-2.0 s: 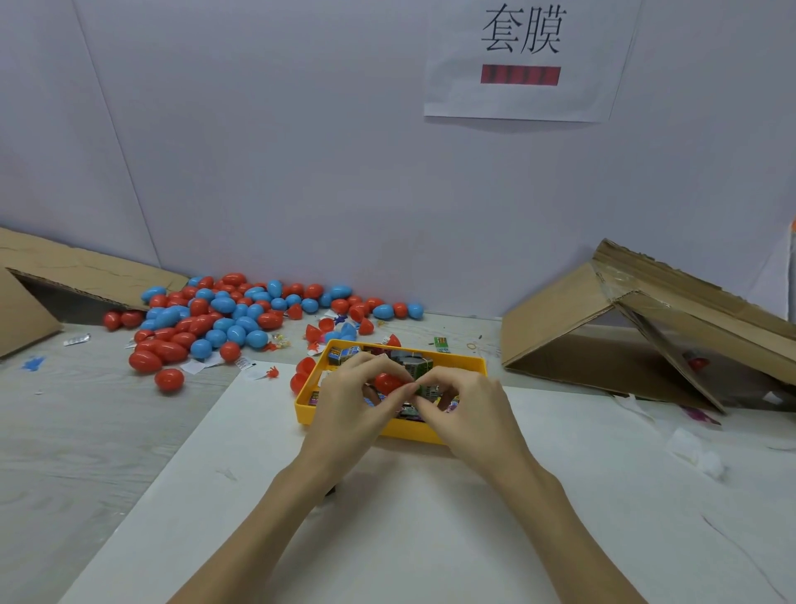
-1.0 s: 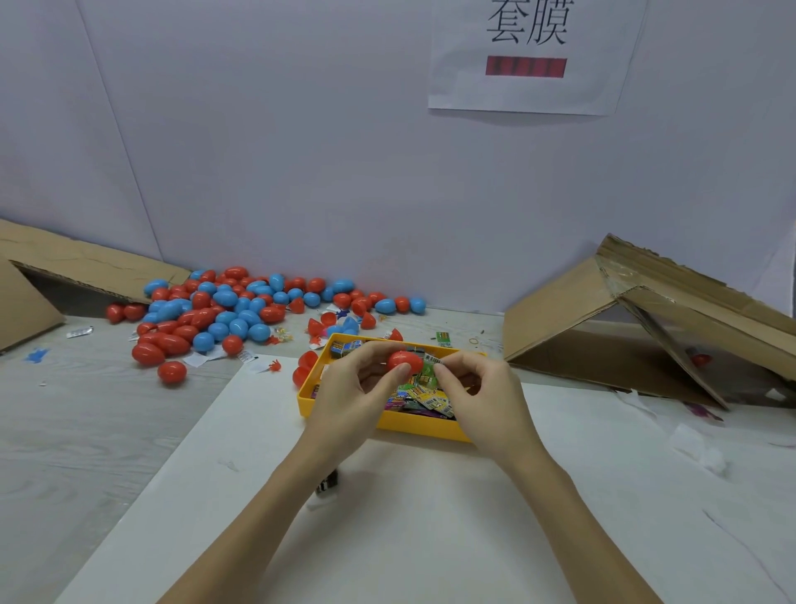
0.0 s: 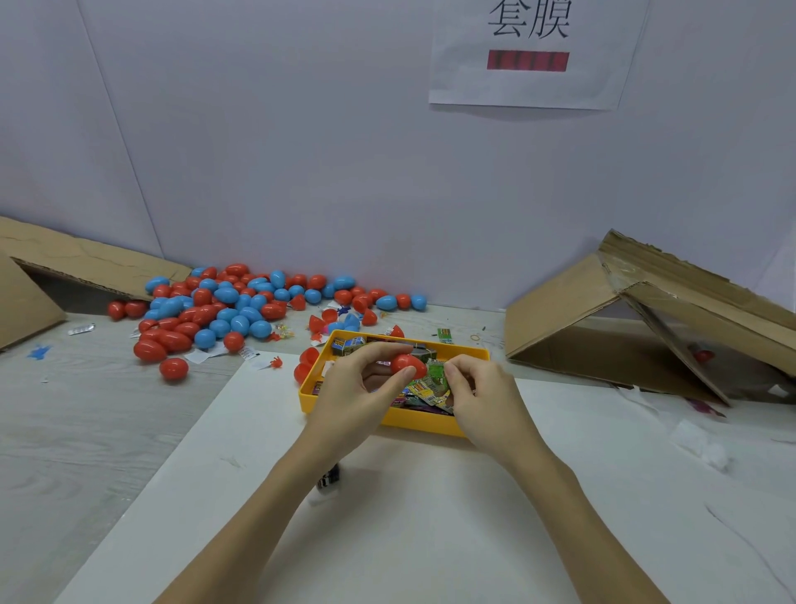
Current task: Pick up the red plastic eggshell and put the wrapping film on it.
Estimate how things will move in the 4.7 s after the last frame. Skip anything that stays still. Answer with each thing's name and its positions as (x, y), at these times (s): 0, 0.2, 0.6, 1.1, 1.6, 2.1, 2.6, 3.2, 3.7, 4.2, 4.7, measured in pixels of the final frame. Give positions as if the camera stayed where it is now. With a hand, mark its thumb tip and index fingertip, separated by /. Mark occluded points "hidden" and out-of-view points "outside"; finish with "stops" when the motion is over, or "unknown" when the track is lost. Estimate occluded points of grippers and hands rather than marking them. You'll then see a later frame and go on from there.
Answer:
red plastic egg: (408, 366) (409, 367) (408, 365) (407, 360) (406, 358) (413, 352) (419, 357) (421, 369) (422, 362) (448, 342) hidden
green printed wrapping film: (435, 370) (436, 369) (424, 362) (422, 354) (421, 354) (424, 368) (421, 365) (421, 367) (429, 359) (442, 343) hidden
left hand: (414, 370)/(414, 343) (414, 370)/(412, 343) (414, 369)/(412, 339) (411, 365)/(410, 337) (414, 366)/(406, 334) (419, 369)/(414, 316) (410, 353)/(421, 329) (407, 356)/(420, 338) (421, 384)/(432, 346) (423, 379)/(405, 321) (382, 358)/(385, 350)
right hand: (445, 363)/(437, 380) (447, 361)/(439, 383) (425, 365)/(421, 363) (428, 362)/(427, 347) (423, 364)/(423, 348) (425, 355)/(412, 349) (421, 352)/(403, 358) (422, 352)/(399, 361) (414, 362)/(403, 363) (446, 339)/(430, 341) (482, 334)/(464, 331)

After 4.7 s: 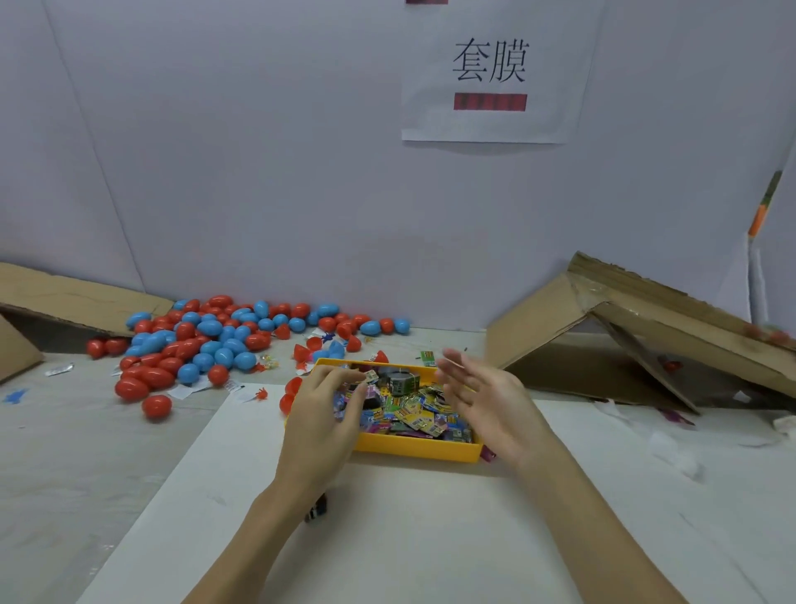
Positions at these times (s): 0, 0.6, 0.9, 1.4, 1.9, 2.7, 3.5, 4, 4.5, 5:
red plastic egg: (327, 324) (330, 315) (331, 312) (397, 388) (357, 383) (368, 395) (365, 387) (377, 392) (396, 385) (395, 387)
yellow printed wrapping film: hidden hidden hidden hidden (405, 408) (398, 394) (412, 398) (408, 379) (420, 383) (411, 385)
left hand: (364, 386)/(366, 378) (335, 322)/(329, 318) (343, 312)/(331, 308) (407, 392)/(403, 369) (372, 357)/(377, 383) (396, 394)/(393, 386) (403, 392)/(395, 376) (404, 384)/(404, 384) (398, 385)/(397, 362) (402, 387)/(403, 371)
right hand: (459, 358)/(442, 355) (436, 374)/(419, 378) (438, 376)/(420, 379) (418, 382)/(407, 385) (398, 411)/(407, 402) (405, 402)/(394, 390) (412, 406)/(417, 404) (411, 382)/(409, 377) (426, 374)/(420, 391) (421, 377)/(412, 384)

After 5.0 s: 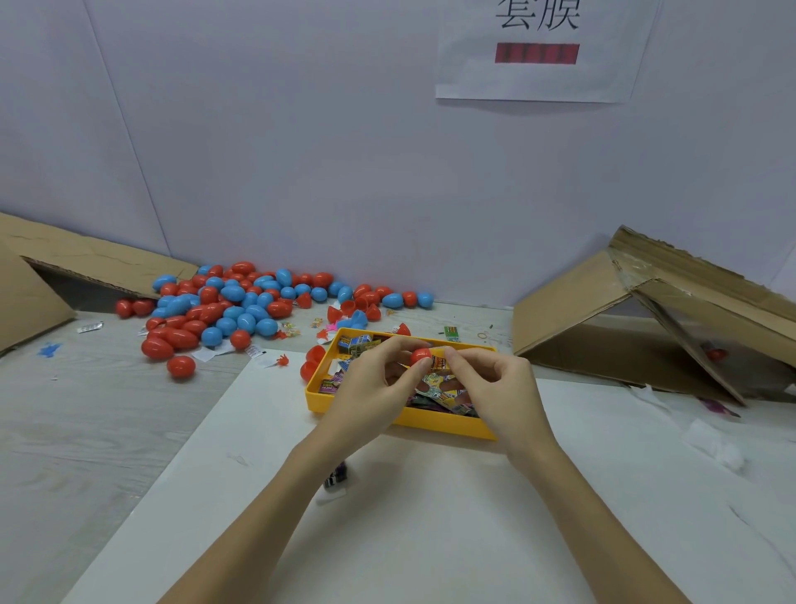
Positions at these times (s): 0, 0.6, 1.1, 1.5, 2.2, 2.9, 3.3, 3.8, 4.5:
red plastic egg: (423, 357) (422, 352) (422, 349) (422, 347) (429, 347) (433, 348) (436, 362) (432, 355) (440, 356)
yellow printed wrapping film: (439, 357) (437, 347) (438, 344) (437, 339) (441, 362) (435, 362) (435, 364) (440, 355) (446, 356)
left hand: (429, 358)/(430, 343) (426, 354)/(429, 339) (428, 354)/(431, 326) (427, 349)/(428, 335) (434, 362)/(435, 326) (426, 348)/(438, 327) (425, 350)/(438, 328) (436, 358)/(441, 331) (434, 368)/(437, 338)
right hand: (449, 350)/(440, 356) (447, 355)/(442, 339) (442, 356)/(441, 342) (446, 350)/(444, 334) (444, 350)/(431, 348) (436, 350)/(421, 353) (436, 350)/(419, 356) (449, 351)/(437, 352) (426, 358)/(443, 345)

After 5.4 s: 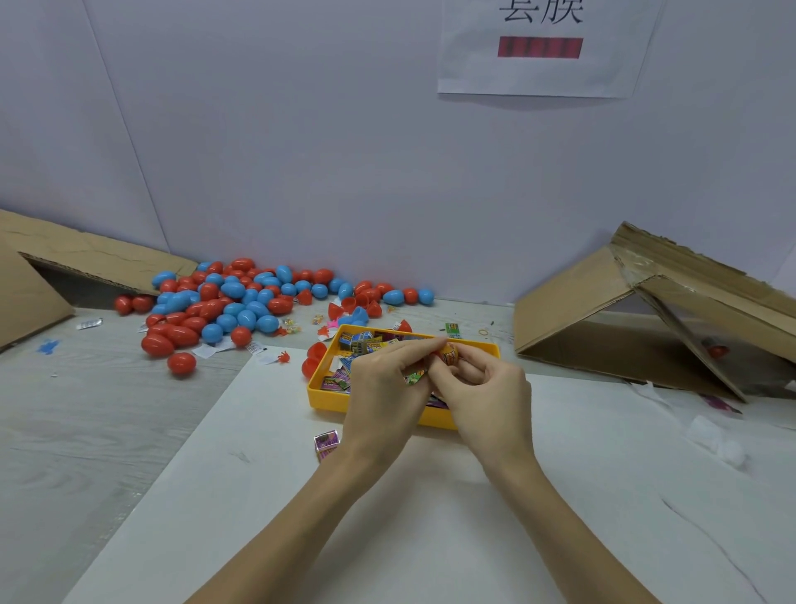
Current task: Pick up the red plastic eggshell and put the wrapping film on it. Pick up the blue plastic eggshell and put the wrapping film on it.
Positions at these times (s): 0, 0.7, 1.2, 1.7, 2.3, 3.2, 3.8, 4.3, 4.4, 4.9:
red plastic egg: (445, 354) (501, 293) hidden hidden hidden hidden hidden hidden hidden hidden
yellow printed wrapping film: (449, 354) (503, 298) hidden hidden hidden hidden hidden hidden hidden hidden
blue plastic egg: (320, 291) (320, 291) (320, 291) (333, 288) (347, 285) (401, 347) (387, 340) (391, 360) stops
left hand: (428, 369)/(439, 329) (419, 349)/(416, 301) (392, 347)/(394, 338) (324, 296)/(326, 286) (364, 296)/(352, 279) (415, 353)/(416, 330) (393, 338)/(410, 324) (416, 362)/(414, 360) (410, 356)/(412, 350) (424, 341)/(428, 353)
right hand: (431, 357)/(434, 345) (510, 304)/(491, 300) (506, 331)/(486, 324) (468, 349)/(451, 350) (468, 346)/(451, 351) (432, 370)/(437, 365) (439, 362)/(435, 362) (442, 360)/(429, 345) (443, 356)/(430, 339) (446, 355)/(433, 322)

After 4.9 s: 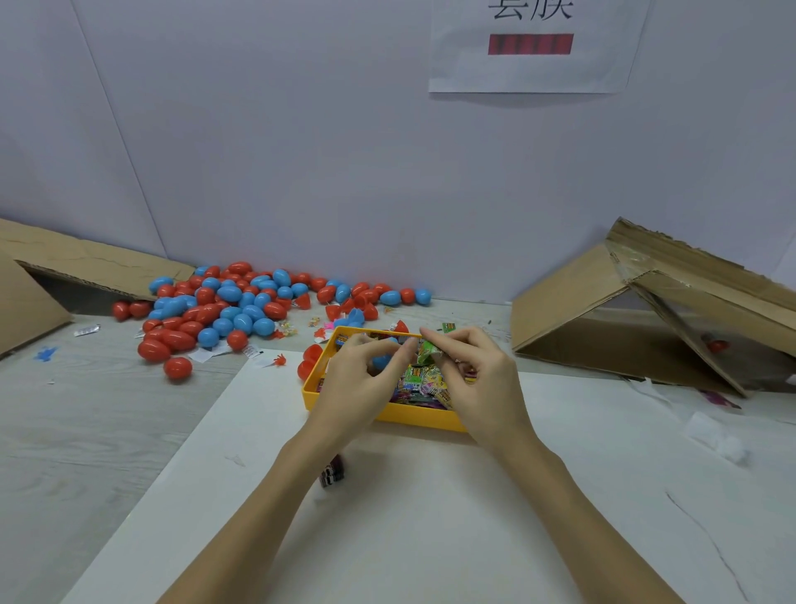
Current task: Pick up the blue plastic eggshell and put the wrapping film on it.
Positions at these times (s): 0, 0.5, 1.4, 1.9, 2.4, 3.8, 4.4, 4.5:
blue plastic egg: (383, 355) (374, 342) (415, 356) (420, 357) (425, 348) (426, 347) (426, 340) (427, 340)
green printed wrapping film: (425, 349) (422, 341) (443, 353) (437, 358) (442, 334) (441, 339) (442, 355) (441, 355)
left hand: (417, 341)/(422, 353) (402, 336)/(402, 335) (424, 370)/(420, 338) (429, 371)/(430, 336) (426, 357)/(414, 320) (429, 351)/(426, 323) (433, 360)/(426, 315) (432, 359)/(428, 314)
right hand: (441, 355)/(427, 322) (439, 340)/(429, 328) (452, 344)/(448, 346) (443, 347)/(436, 355) (443, 342)/(446, 331) (444, 336)/(439, 334) (439, 341)/(427, 340) (438, 339)/(425, 343)

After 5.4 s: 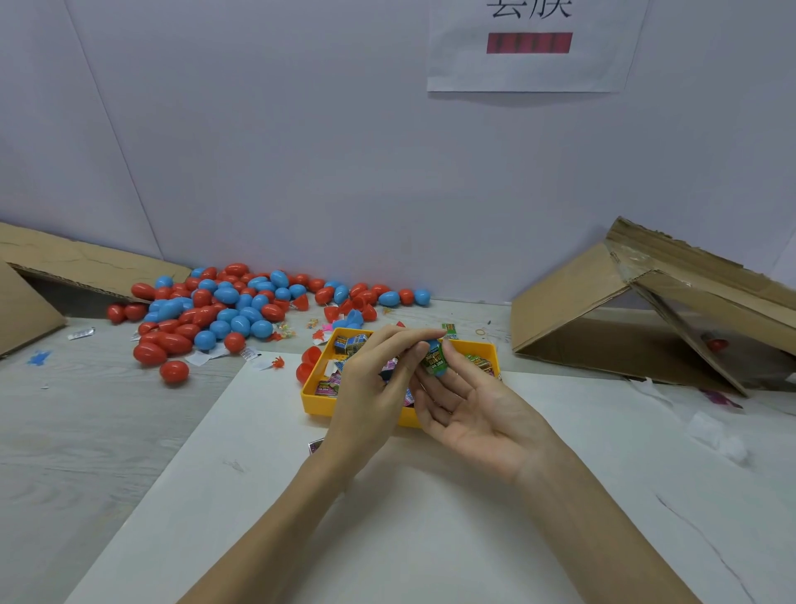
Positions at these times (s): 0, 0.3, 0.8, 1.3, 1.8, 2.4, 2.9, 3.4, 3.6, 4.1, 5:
blue plastic egg: (434, 355) (437, 360) (437, 358) (427, 357) (431, 356) (432, 356) (428, 356) (429, 353) (430, 353) (650, 258) hidden
green printed wrapping film: (437, 361) (440, 365) (434, 353) (436, 357) (441, 356) (441, 356) (437, 356) (433, 354) (434, 354) (650, 263) hidden
left hand: (420, 348)/(436, 327) (423, 349)/(437, 328) (439, 356)/(447, 327) (428, 371)/(432, 340) (426, 378)/(431, 338) (431, 377)/(428, 340) (429, 371)/(426, 338) (418, 349)/(424, 326) (418, 346)/(424, 324) (383, 331)/(404, 348) (389, 304)/(388, 299)
right hand: (434, 342)/(410, 356) (434, 343)/(410, 359) (439, 339)/(415, 353) (416, 357)/(417, 350) (417, 359)/(431, 338) (416, 358)/(433, 344) (415, 354)/(429, 339) (444, 348)/(435, 343) (447, 345)/(438, 342) (619, 250)/(605, 236) (467, 340)/(444, 343)

